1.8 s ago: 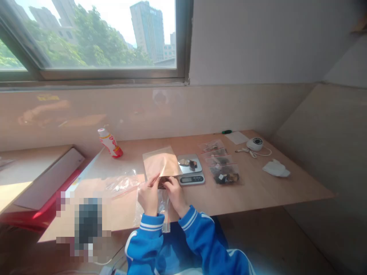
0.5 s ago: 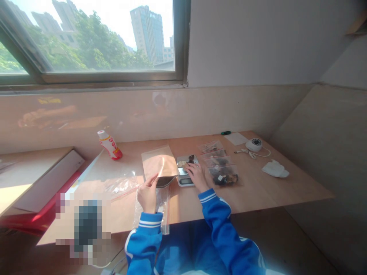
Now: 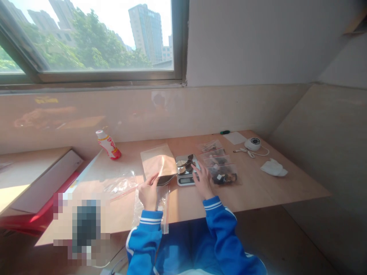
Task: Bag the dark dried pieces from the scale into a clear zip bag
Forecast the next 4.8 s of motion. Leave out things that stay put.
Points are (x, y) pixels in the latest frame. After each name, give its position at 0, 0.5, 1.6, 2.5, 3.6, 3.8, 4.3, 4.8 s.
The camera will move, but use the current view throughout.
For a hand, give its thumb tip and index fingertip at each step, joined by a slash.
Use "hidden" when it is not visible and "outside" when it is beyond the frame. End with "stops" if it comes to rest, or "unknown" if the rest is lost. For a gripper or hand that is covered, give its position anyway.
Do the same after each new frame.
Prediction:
left hand: (158, 177)/(157, 174) (154, 175)/(155, 171) (158, 196)/(162, 193) (160, 197)/(163, 194) (151, 173)/(154, 166) (153, 173)/(154, 167) (152, 182)/(153, 174) (154, 182)/(154, 175)
right hand: (195, 173)/(192, 165) (203, 179)/(199, 173) (194, 164)/(194, 166) (203, 165)/(203, 167) (173, 187)/(167, 181) (164, 185)/(159, 178) unknown

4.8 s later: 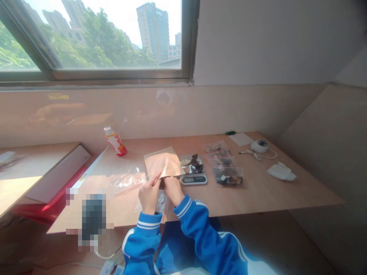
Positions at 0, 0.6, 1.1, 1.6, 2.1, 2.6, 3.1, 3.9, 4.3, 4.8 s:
brown paper pouch: (163, 164) (162, 161) (160, 156) (161, 156) (161, 161) stops
left hand: (158, 180)/(158, 172) (155, 175)/(156, 169) (154, 170)/(156, 165) (152, 166)/(154, 161) (154, 176)/(156, 169) (154, 177)/(156, 170) (156, 178)/(157, 172) stops
right hand: (160, 182)/(160, 177) (190, 164)/(192, 158) (188, 155)/(186, 156) (164, 173)/(158, 175) unknown

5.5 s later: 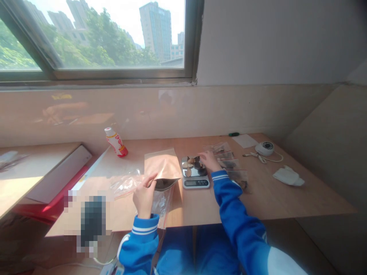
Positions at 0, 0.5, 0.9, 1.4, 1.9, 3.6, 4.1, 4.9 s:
brown paper pouch: (163, 167) (163, 166) (164, 165) (163, 165) (163, 160) (164, 166) (164, 164) (163, 156)
dark dried strip: (197, 159) (205, 155) (214, 170) (165, 179) hidden hidden hidden hidden
left hand: (154, 181)/(156, 175) (154, 180)/(157, 174) (156, 179)/(158, 174) (158, 178)/(158, 174) (157, 170)/(157, 167) (156, 178)/(157, 174) (155, 178)/(157, 173) (156, 169)/(158, 166)
right hand: (202, 157)/(198, 155) (203, 155)/(204, 154) (214, 173)/(216, 171) (166, 181)/(164, 178) (173, 195)/(169, 191) (158, 183)/(155, 183) (198, 174)/(196, 172) (206, 190)/(199, 187)

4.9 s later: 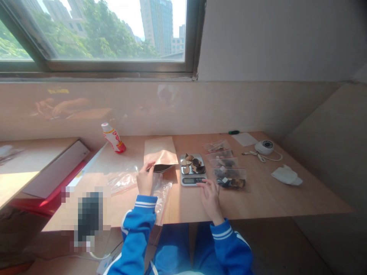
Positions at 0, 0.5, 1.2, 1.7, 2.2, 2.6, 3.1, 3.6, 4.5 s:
clear zip bag: (160, 199) (158, 199) (170, 209) (173, 191) (179, 191) (179, 193) (178, 192) (177, 192) (176, 195)
left hand: (154, 166)/(156, 163) (164, 197)/(166, 192) (171, 192)/(172, 190) (164, 183)/(164, 182) (167, 184)/(167, 185) (169, 184)/(168, 183) (166, 183)/(166, 184) stops
right hand: (203, 188)/(197, 185) (193, 196)/(187, 195) (174, 198)/(177, 203) (200, 177)/(198, 174) (195, 169)/(198, 168) (196, 167)/(199, 163) (194, 163)/(193, 156) (194, 165)/(193, 163) (177, 189)/(175, 188)

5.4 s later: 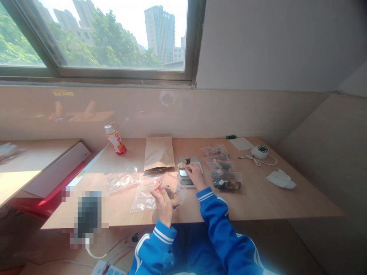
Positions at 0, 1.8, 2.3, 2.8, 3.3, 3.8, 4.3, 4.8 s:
clear zip bag: (173, 192) hidden (170, 195) (173, 190) (186, 194) (187, 195) stops
right hand: (187, 168)/(184, 168) (186, 172)/(184, 171) (180, 180)/(177, 176) (184, 187)/(182, 178) (205, 182)/(198, 183) (204, 182)/(201, 183) (208, 182)/(203, 182) (211, 183)/(207, 184)

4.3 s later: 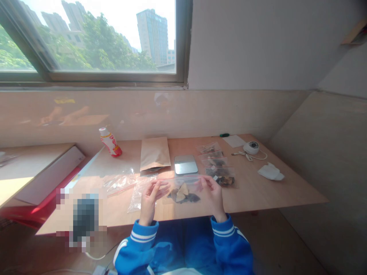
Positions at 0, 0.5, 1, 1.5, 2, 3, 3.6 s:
left hand: (160, 183)/(162, 183) (162, 183)/(162, 183) (167, 181)/(167, 182) (168, 183)/(168, 183) (168, 183)/(168, 183) (170, 183)/(170, 181) (172, 186)/(172, 185)

